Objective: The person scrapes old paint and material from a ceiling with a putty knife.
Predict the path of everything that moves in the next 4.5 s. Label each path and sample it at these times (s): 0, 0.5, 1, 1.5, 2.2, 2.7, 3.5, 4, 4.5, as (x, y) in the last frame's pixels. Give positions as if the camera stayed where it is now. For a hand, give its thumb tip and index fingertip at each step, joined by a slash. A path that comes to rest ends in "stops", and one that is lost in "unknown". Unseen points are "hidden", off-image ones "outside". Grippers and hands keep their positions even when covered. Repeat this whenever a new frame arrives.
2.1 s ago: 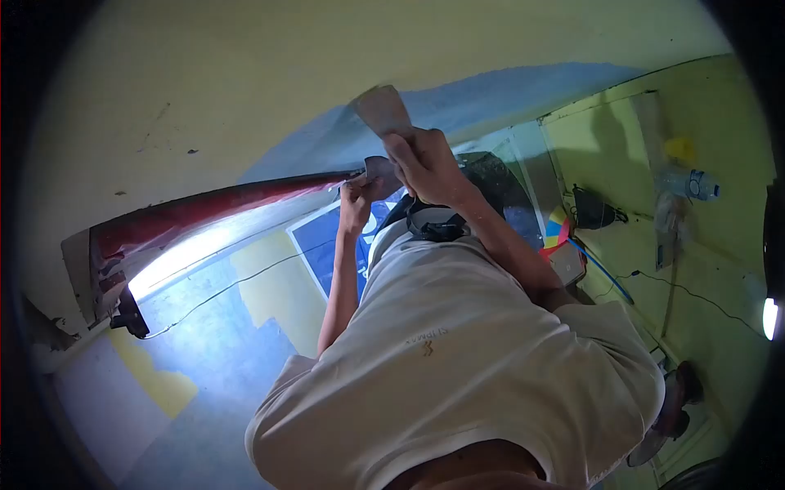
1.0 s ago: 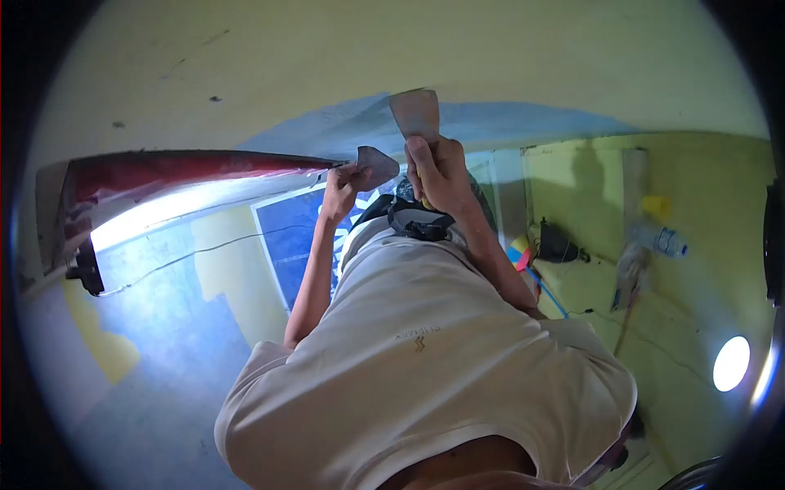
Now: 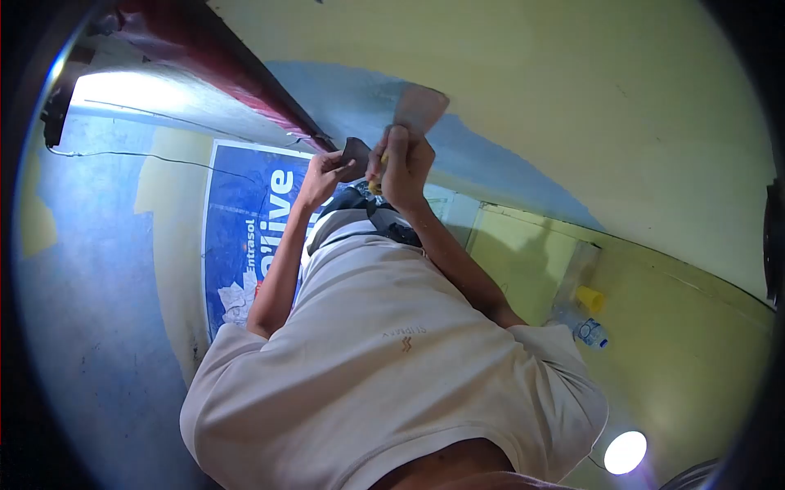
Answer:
putty knife with yellow handle: (416, 116) (470, 153) (454, 168) (455, 146) (479, 152) (486, 157) (474, 163) (470, 159) (472, 155)
wide dark metal scraper blade: (353, 159) (340, 90) (344, 111) (359, 142) (373, 143) (376, 147) (380, 145) (378, 147) (373, 150)
left hand: (353, 163)/(358, 163) (349, 130)/(354, 103) (338, 142)/(336, 130) (348, 159)/(350, 152) (361, 157)/(363, 154) (366, 160)/(369, 154) (369, 156)/(374, 148) (364, 156)/(367, 149) (360, 160)/(364, 153)
right hand: (398, 128)/(382, 146) (454, 163)/(445, 182) (455, 182)/(437, 185) (445, 161)/(429, 173) (466, 161)/(445, 182) (469, 174)/(449, 187) (462, 172)/(444, 186) (456, 167)/(437, 186) (457, 162)/(440, 180)

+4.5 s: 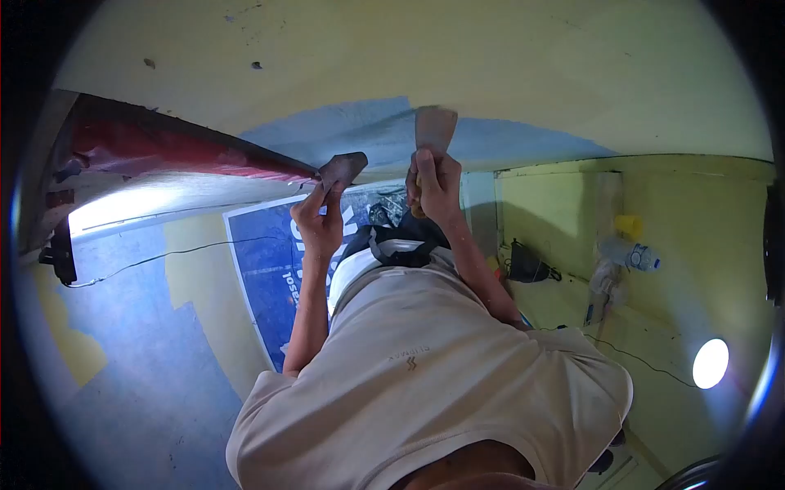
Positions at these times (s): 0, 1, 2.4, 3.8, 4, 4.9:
putty knife with yellow handle: (433, 134) (431, 124) (415, 134) (492, 156) (468, 163) (454, 139)
wide dark metal scraper blade: (342, 170) (338, 173) (325, 175) (362, 162) (313, 132) (330, 195)
left hand: (335, 185)/(335, 178) (332, 190)/(331, 181) (323, 190)/(322, 188) (323, 176)/(342, 157) (302, 168)/(306, 149) (308, 194)/(310, 183)
right hand: (421, 147)/(415, 171) (419, 143)/(411, 168) (404, 153)/(400, 177) (484, 169)/(476, 183) (465, 178)/(456, 191) (450, 151)/(440, 171)

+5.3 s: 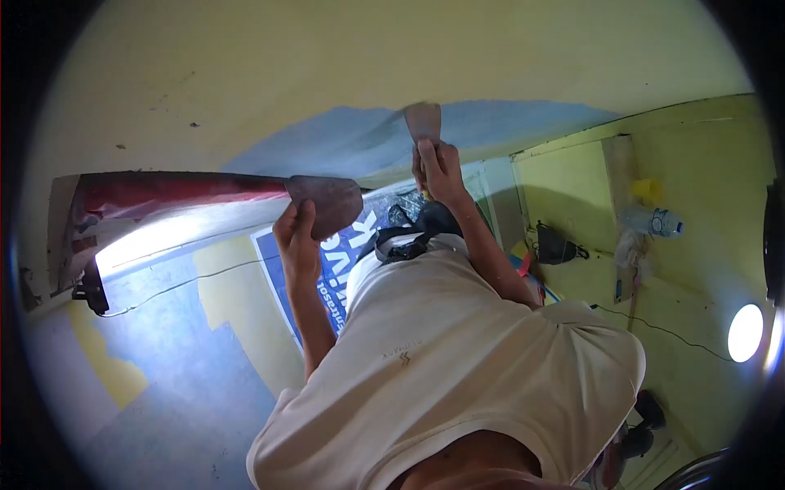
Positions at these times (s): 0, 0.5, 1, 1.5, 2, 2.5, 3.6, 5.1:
putty knife with yellow handle: (424, 126) (425, 130) (426, 132) (418, 132) (414, 126) (412, 128) (404, 124) (410, 127)
left hand: (308, 204)/(311, 191) (324, 207)/(331, 198) (321, 207)/(331, 196) (317, 207)/(324, 192) (317, 202)/(326, 188) (317, 202)/(326, 191) (314, 196)/(324, 184) (312, 201)/(319, 187)
right hand: (423, 141)/(418, 164) (423, 145)/(418, 170) (421, 145)/(417, 169) (416, 145)/(414, 173) (411, 141)/(407, 169) (409, 140)/(406, 168) (401, 142)/(400, 168) (409, 143)/(409, 173)

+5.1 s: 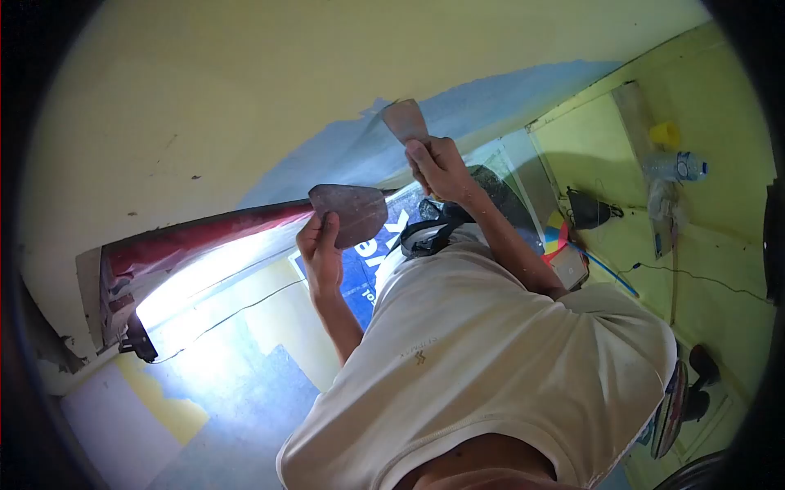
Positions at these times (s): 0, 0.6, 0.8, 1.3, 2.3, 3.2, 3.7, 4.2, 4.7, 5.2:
putty knife with yellow handle: (408, 125) (397, 122) (396, 124) (394, 119) (381, 127) (382, 130) (369, 132) (374, 132) (379, 133) (389, 129)
left hand: (330, 218)/(334, 203) (332, 211)/(338, 200) (333, 212)/(337, 195) (335, 215)/(340, 200) (339, 216)/(344, 202) (335, 216)/(338, 200) (333, 212)/(339, 199) (331, 212)/(341, 204) (330, 216)/(341, 219) (323, 219)/(334, 217)
right hand: (411, 141)/(419, 171) (400, 136)/(411, 166) (398, 140)/(406, 169) (399, 135)/(407, 166) (386, 142)/(401, 174) (389, 149)/(398, 178) (374, 151)/(388, 180) (375, 149)/(388, 178) (379, 149)/(387, 179) (384, 148)/(389, 175)

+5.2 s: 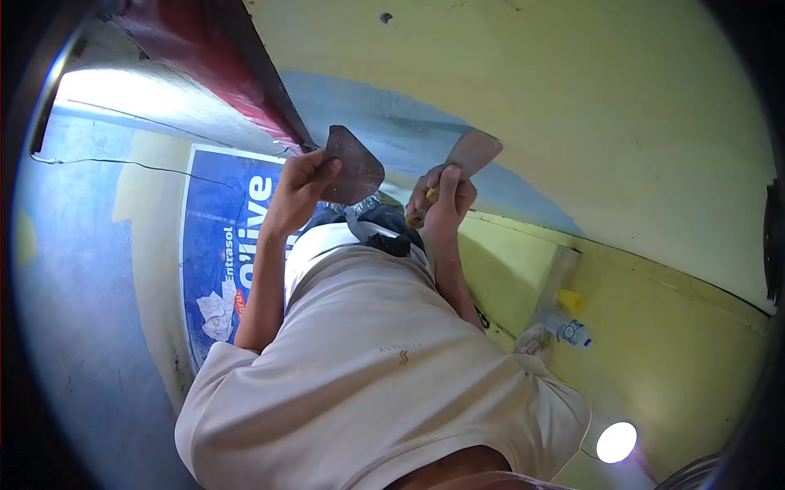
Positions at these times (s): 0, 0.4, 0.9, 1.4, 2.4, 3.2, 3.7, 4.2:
wide dark metal scraper blade: (351, 167) (353, 166) (348, 163) (345, 170) (346, 195) (351, 191) (354, 193) (355, 201)
left hand: (338, 161)/(345, 168) (338, 158)/(343, 172) (332, 159)/(331, 173) (330, 165)/(332, 178) (335, 189)/(348, 194) (339, 186)/(344, 198) (343, 191)/(347, 198) (345, 198)/(344, 210)
right hand: (453, 165)/(427, 183) (457, 170)/(432, 189) (456, 170)/(433, 187) (466, 166)/(440, 185) (454, 169)/(431, 187) (472, 172)/(448, 191) stops

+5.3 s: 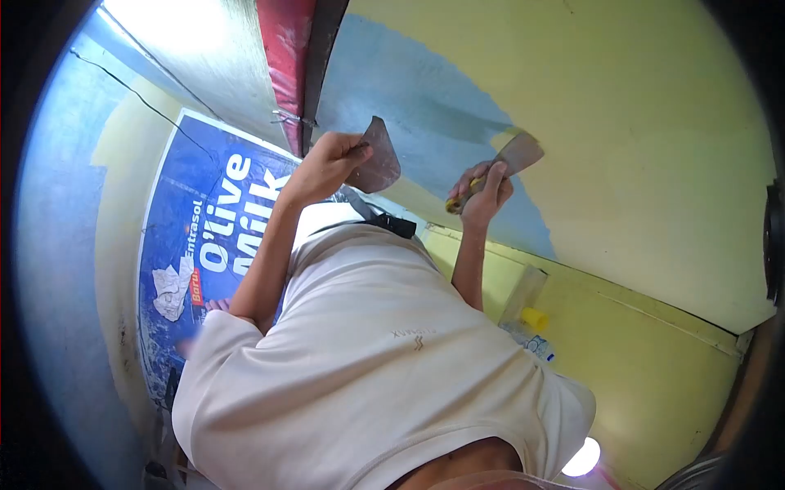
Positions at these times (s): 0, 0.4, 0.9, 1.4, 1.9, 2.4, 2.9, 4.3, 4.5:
putty knife with yellow handle: (514, 157) (499, 155) (501, 154) (498, 153) (499, 154) (523, 201) (503, 196) (485, 175) (487, 175)
wide dark metal scraper blade: (377, 157) (383, 157) (390, 167) (394, 173) (404, 172) (469, 175) (464, 121) (422, 166) (416, 162)
left hand: (373, 148)/(365, 161) (378, 147)/(376, 160) (385, 163)/(389, 165) (389, 165)/(391, 170) (400, 163)/(396, 172) (461, 149)/(467, 158) (441, 117)/(448, 121) (417, 156)/(420, 154) (406, 152)/(410, 151)
right hand: (503, 165)/(479, 177) (489, 163)/(464, 176) (490, 162)/(466, 175) (489, 161)/(463, 175) (491, 159)/(464, 173) (513, 201)/(491, 204) (490, 198)/(473, 206) (479, 182)/(460, 189) (482, 181)/(463, 188)

